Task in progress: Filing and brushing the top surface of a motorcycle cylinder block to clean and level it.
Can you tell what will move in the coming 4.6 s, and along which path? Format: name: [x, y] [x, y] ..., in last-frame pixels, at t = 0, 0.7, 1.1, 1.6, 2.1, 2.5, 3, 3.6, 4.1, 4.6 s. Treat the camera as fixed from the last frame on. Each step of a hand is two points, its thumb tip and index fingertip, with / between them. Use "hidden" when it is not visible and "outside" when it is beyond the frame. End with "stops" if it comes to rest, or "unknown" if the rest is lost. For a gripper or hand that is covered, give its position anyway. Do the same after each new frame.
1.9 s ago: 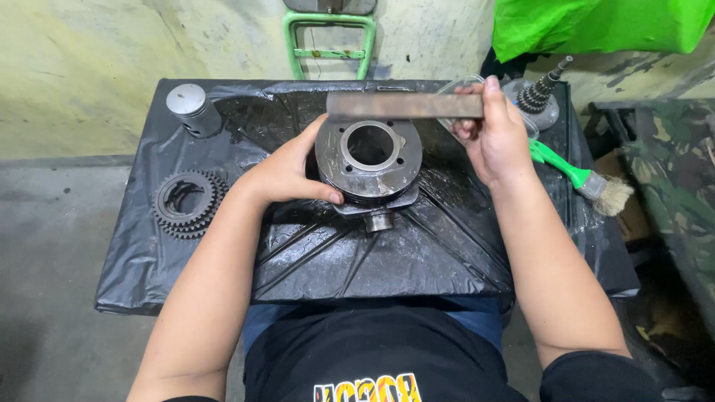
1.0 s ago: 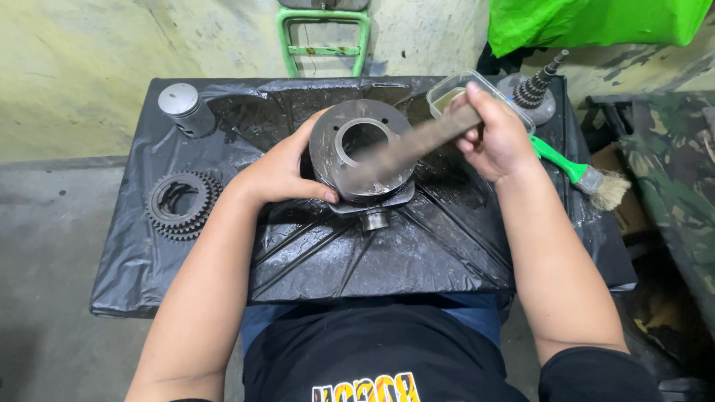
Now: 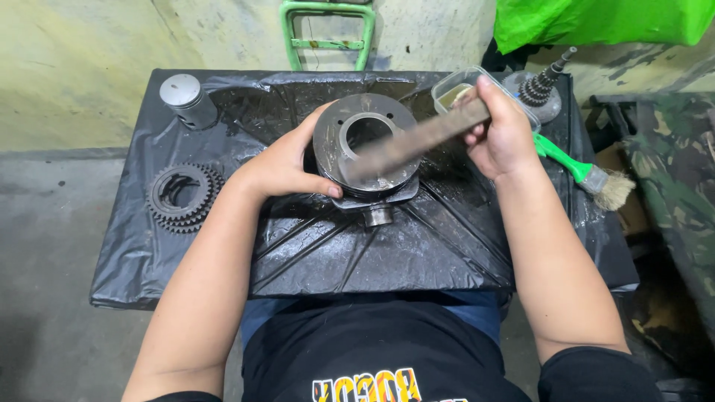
flat metal file: [416, 142] [411, 123] [409, 113] [417, 147] [415, 96] [417, 98] [418, 163] [407, 124] [413, 140] [407, 100]
right hand: [481, 79]/[469, 100] [487, 75]/[466, 97] [486, 75]/[464, 95] [479, 77]/[462, 101] [497, 71]/[468, 86] [498, 75]/[473, 88] [470, 89]/[457, 110] [484, 78]/[468, 99] [484, 77]/[470, 100] [493, 73]/[469, 89]

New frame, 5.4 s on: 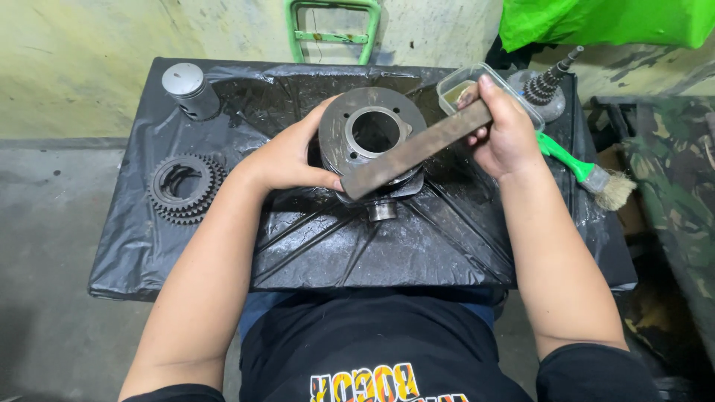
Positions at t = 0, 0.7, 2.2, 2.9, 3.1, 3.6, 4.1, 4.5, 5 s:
flat metal file: [417, 151] [409, 155] [408, 116] [415, 90] [416, 160] [422, 131] [410, 130] [411, 99] [414, 165]
right hand: [483, 79]/[467, 101] [475, 85]/[459, 110] [491, 76]/[468, 94] [504, 70]/[478, 85] [482, 85]/[464, 108] [499, 75]/[481, 94] [486, 78]/[471, 98] [500, 69]/[467, 88] [480, 86]/[458, 111]

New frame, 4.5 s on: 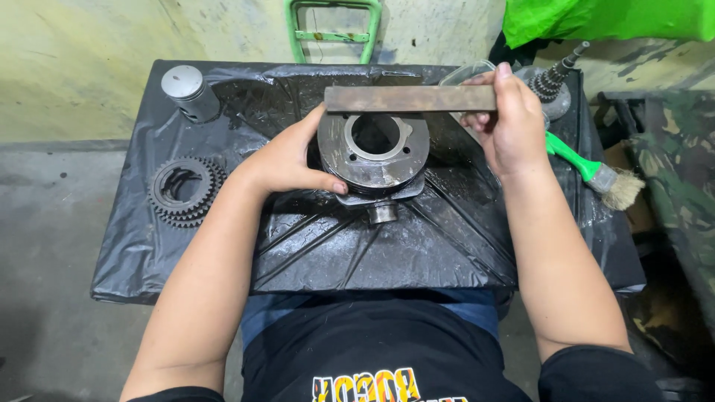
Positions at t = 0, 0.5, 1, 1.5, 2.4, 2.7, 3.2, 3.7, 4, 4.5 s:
flat metal file: [411, 98] [415, 165] [408, 112] [408, 153] [407, 106] [410, 128] [411, 114] [414, 132] [418, 154] [418, 106]
right hand: [503, 66]/[469, 86] [481, 84]/[459, 110] [494, 72]/[471, 92] [474, 85]/[461, 106] [491, 69]/[467, 88] [484, 77]/[467, 99] [491, 73]/[474, 94] [488, 76]/[474, 97] [482, 82]/[467, 106] [503, 67]/[481, 90]

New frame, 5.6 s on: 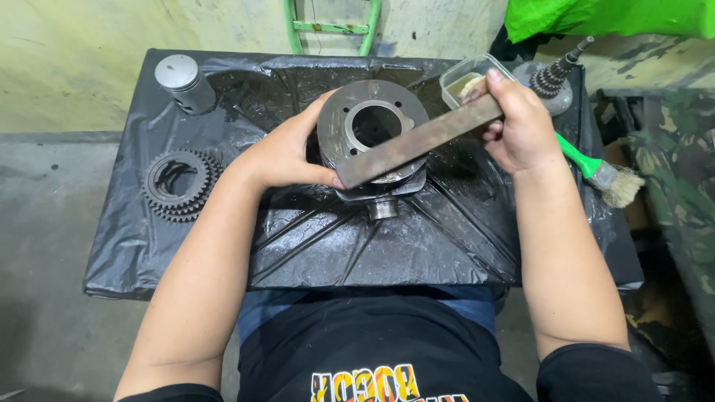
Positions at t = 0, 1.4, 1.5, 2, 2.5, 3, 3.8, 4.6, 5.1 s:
flat metal file: [420, 141] [421, 96] [426, 114] [423, 113] [421, 127] [421, 91] [427, 138] [394, 122] [400, 124]
left hand: [345, 186]/[350, 90] [344, 190]/[347, 89] [346, 190]/[349, 87] [346, 189]/[349, 85] [345, 191]/[348, 87] [347, 193]/[350, 88] [347, 190]/[350, 87] [347, 191]/[350, 88] [309, 113]/[348, 87]
right hand: [492, 71]/[474, 98] [507, 60]/[483, 82] [499, 64]/[481, 92] [500, 64]/[487, 89] [493, 67]/[482, 93] [507, 58]/[487, 81] [497, 74]/[486, 96] [473, 87]/[459, 96] [477, 80]/[454, 94]

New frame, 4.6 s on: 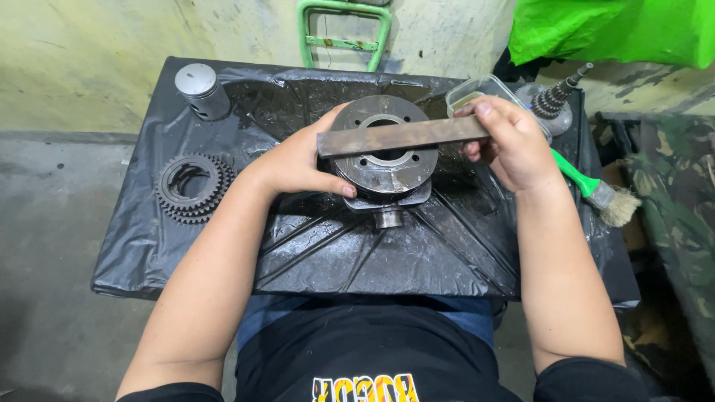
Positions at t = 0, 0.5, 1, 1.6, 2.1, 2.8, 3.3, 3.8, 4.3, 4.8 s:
clear plastic container: [496, 118] [496, 118] [496, 118] [496, 122] [501, 134] [526, 146] [539, 151] [550, 147] stops
small green-handled paintbrush: [511, 131] [511, 131] [511, 131] [509, 129] [517, 138] [537, 145] [548, 160] [549, 166] [550, 180] [550, 180]
left hand: [356, 200]/[363, 102] [325, 124]/[361, 101] [327, 120]/[362, 100] [324, 124]/[359, 97] [317, 124]/[356, 99] [323, 125]/[360, 98] [322, 127]/[361, 99] [330, 130]/[358, 96] [323, 123]/[356, 95] [315, 117]/[352, 98]
right hand: [479, 106]/[466, 113] [484, 99]/[461, 111] [533, 79]/[511, 83] [524, 117]/[532, 104] [551, 127]/[531, 115] [562, 134]/[552, 123] [584, 146]/[581, 149] [465, 120]/[470, 104] [449, 118]/[460, 121] [476, 106]/[475, 122]

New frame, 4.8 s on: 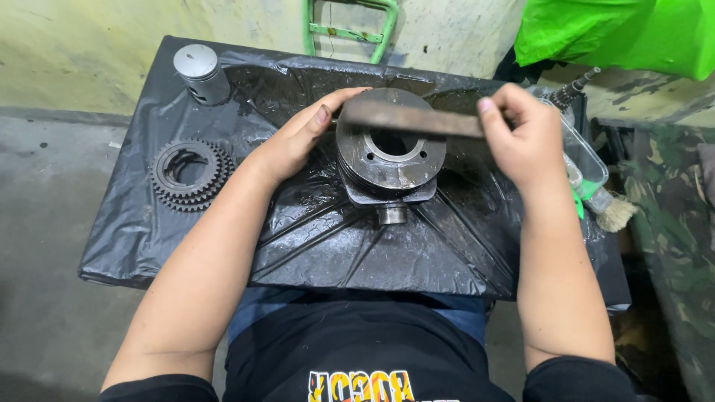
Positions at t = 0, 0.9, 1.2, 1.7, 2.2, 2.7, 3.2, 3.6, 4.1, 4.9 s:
flat metal file: [416, 121] [415, 122] [426, 110] [401, 147] [415, 131] [425, 122] [435, 111] [449, 111] [439, 114] [418, 114]
left hand: [326, 106]/[363, 88] [310, 85]/[369, 89] [312, 91]/[367, 96] [321, 86]/[372, 92] [324, 88]/[373, 95] [324, 89]/[368, 95] [324, 95]/[371, 99] [327, 94]/[370, 100] [326, 96]/[371, 101] [331, 92]/[375, 97]
right hand: [488, 103]/[486, 120] [483, 110]/[492, 127] [497, 105]/[502, 123] [465, 123]/[475, 138] [482, 112]/[492, 130] [493, 107]/[501, 128] [505, 103]/[521, 130] [511, 104]/[530, 129] [498, 107]/[517, 131] [480, 106]/[487, 123]

